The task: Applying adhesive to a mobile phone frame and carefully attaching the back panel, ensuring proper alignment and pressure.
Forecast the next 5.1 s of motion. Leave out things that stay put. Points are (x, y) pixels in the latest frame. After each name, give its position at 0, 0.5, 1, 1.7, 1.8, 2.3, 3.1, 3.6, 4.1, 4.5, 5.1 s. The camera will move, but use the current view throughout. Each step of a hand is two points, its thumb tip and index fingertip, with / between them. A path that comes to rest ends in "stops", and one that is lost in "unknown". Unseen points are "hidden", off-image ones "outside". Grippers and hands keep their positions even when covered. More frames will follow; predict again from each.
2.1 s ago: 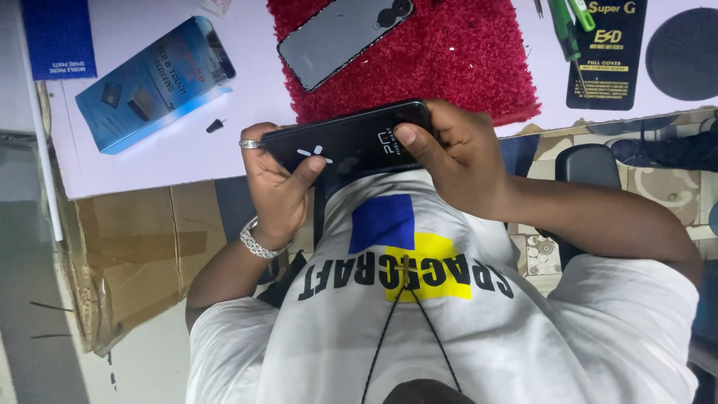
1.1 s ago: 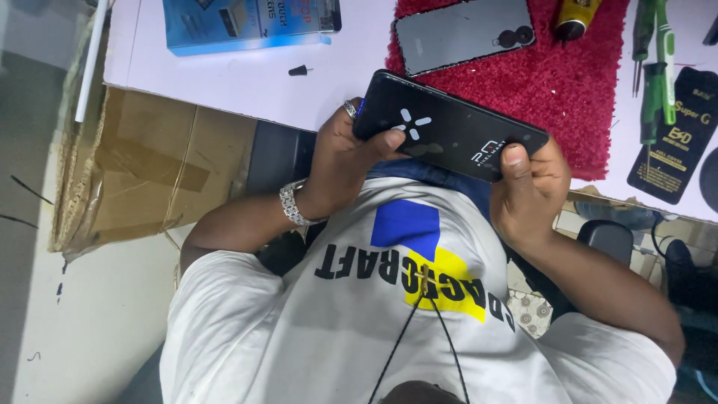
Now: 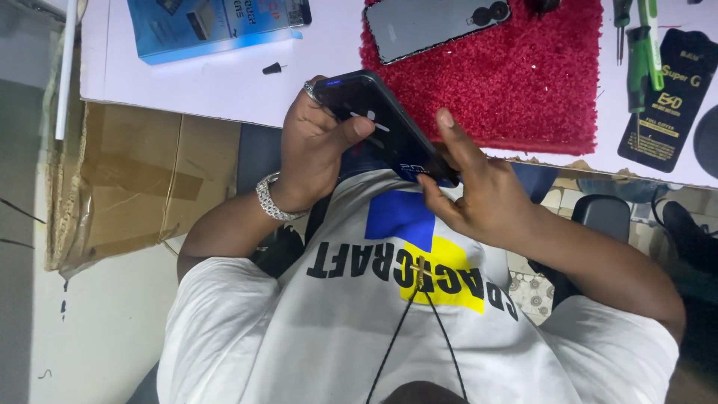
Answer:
black smartphone body: (387, 129) (386, 126) (380, 121) (381, 124) (384, 132) (439, 122) (432, 138) (435, 154) (431, 154) (436, 107) (439, 103)
left hand: (369, 120)/(353, 93) (369, 120)/(352, 94) (369, 116)/(352, 95) (369, 125)/(349, 104) (370, 138)/(345, 111) (337, 96)/(354, 65) (385, 169)/(385, 162) (391, 209)/(397, 204) (396, 197)/(399, 193) (412, 129)/(425, 110) (415, 159)/(411, 127)
right hand: (426, 182)/(442, 114) (419, 184)/(430, 134) (411, 186)/(430, 127) (410, 185)/(435, 125) (420, 173)/(445, 121) (478, 117)/(479, 117) (486, 165)/(571, 118) (504, 165)/(513, 163) (506, 160)/(499, 169) (482, 118)/(502, 133) (485, 133)/(510, 129)

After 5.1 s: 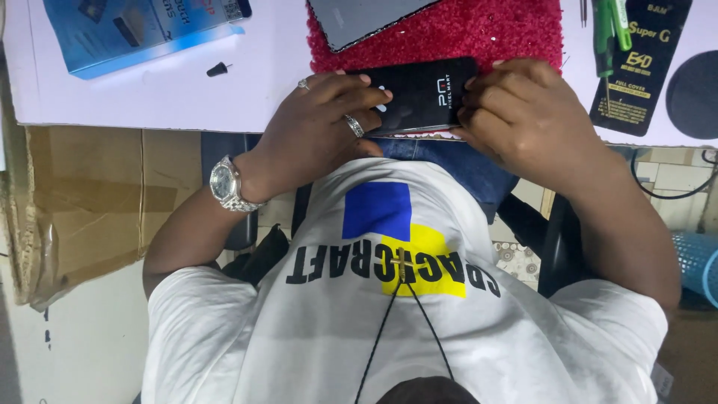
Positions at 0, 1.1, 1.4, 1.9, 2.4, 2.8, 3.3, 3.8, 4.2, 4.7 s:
left hand: (381, 157)/(374, 124) (379, 161)/(363, 74) (383, 149)/(368, 43) (381, 147)/(369, 31) (387, 155)/(370, 33) (404, 143)/(391, 30) (403, 147)/(388, 49) (409, 145)/(404, 47) (408, 144)/(400, 66) (407, 142)/(400, 57)
right hand: (448, 124)/(473, 118) (444, 134)/(456, 116) (444, 132)/(461, 118) (442, 132)/(461, 119) (441, 131)/(455, 116) stops

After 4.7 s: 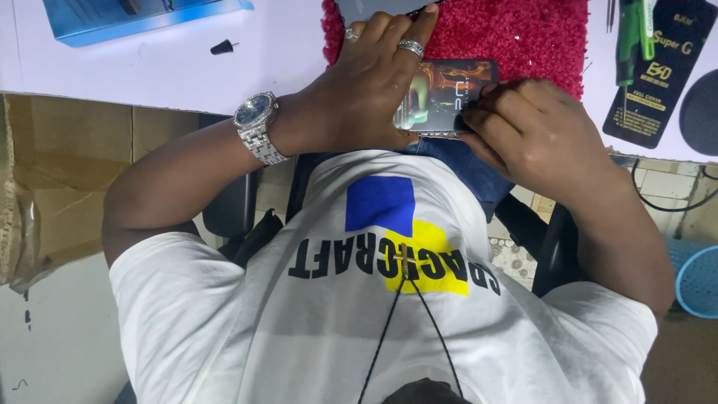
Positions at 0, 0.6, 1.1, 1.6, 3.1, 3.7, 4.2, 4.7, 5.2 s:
black smartphone body: (420, 97) (419, 84) (430, 56) (432, 89) (429, 88) (428, 93) stops
grey phone display panel: (376, 8) (376, 8) (376, 8) (376, 8) outside outside (488, 79) (589, 59) hidden
left hand: (422, 138)/(425, 48) (429, 125)/(437, 24) (386, 56)/(381, 41) (398, 72)/(389, 48) outside outside (353, 31)/outside (167, 106)/(52, 3) (413, 144)/(410, 52)
right hand: (459, 129)/(478, 116) (477, 109)/(493, 96) (490, 63)/(508, 53) (496, 64)/(497, 46) (459, 119)/(477, 93) (444, 132)/(434, 99) (501, 99)/(450, 18) (540, 159)/(650, 44) (565, 36)/outside

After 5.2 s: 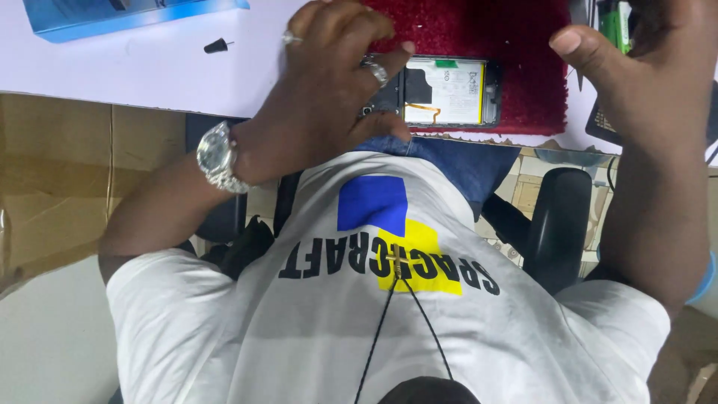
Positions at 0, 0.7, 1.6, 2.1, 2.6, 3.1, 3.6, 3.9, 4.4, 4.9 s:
dark green phone back panel: hidden (486, 34) (421, 84) (419, 88) (418, 90) (418, 90) (417, 91) (421, 89) (425, 88) (427, 84)
left hand: (414, 137)/(407, 47) (388, 82)/(378, 48) (333, 83)/(323, 53) (365, 151)/(377, 107) (362, 144)/(374, 101) (370, 153)/(371, 104) (365, 156)/(373, 106) (394, 150)/(411, 112) (394, 125)/(419, 116) (402, 116)/(443, 101)
right hand: (554, 34)/outside (480, 89)/(497, 21) (436, 134)/(427, 75) (430, 138)/(426, 83) (430, 139)/(429, 86) (431, 140)/(427, 87) (430, 143)/(422, 85) (425, 156)/(430, 79) (450, 133)/(462, 112) (499, 121)/(494, 107)

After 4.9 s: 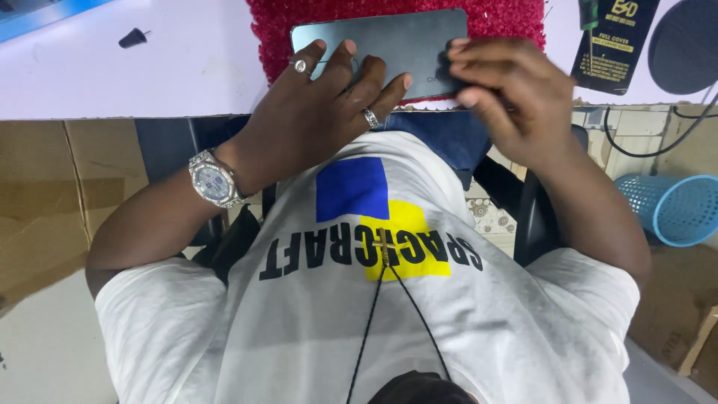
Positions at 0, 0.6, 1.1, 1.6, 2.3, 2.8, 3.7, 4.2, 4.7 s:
black smartphone body: (379, 62) (384, 61) (381, 61) (381, 61) (378, 59) (370, 61) (398, 78) (409, 104) (415, 108)
dark green phone back panel: (379, 58) (382, 58) (380, 59) (380, 58) (379, 57) (370, 58) (395, 87) (405, 106) (407, 119)
left hand: (361, 96)/(402, 75) (361, 106)/(409, 80) (359, 107)/(408, 81) (369, 112)/(408, 79) (385, 109)/(403, 77) (377, 78)/(356, 21) (377, 105)/(343, 72) (384, 103)/(358, 85) (343, 88)/(350, 92)
right hand: (461, 93)/(456, 76) (474, 51)/outside (468, 87)/(451, 9) (464, 88)/(456, 3) (444, 77)/(446, 19) (440, 78)/(442, 15) (431, 101)/(437, 47) (448, 121)/(454, 88) (462, 147)/(455, 88)

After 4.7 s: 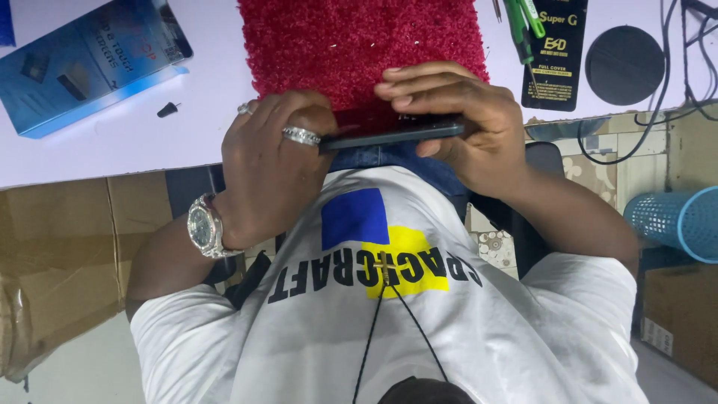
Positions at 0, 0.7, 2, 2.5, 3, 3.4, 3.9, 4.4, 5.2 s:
black smartphone body: (372, 128) (380, 146) (378, 98) (367, 100) (351, 73) (358, 84) (359, 80) (371, 70) (367, 90)
dark green phone back panel: (372, 140) (379, 158) (379, 103) (367, 102) (352, 77) (359, 90) (360, 83) (372, 72) (368, 93)
left hand: (325, 125)/(329, 126) (320, 144)/(327, 149) (330, 122)/(317, 97) (321, 113)/(295, 119) (350, 88)/(301, 56) (360, 99)/(316, 66) (355, 92)/(311, 47) (339, 92)/(319, 27) (336, 103)/(322, 41)
right hand: (411, 152)/(399, 109) (430, 163)/(406, 134) (433, 79)/(427, 85) (413, 95)/(422, 87) (391, 118)/(411, 106) (386, 135)/(411, 120) (390, 134)/(410, 126) (393, 132)/(390, 100) (398, 141)/(390, 112)

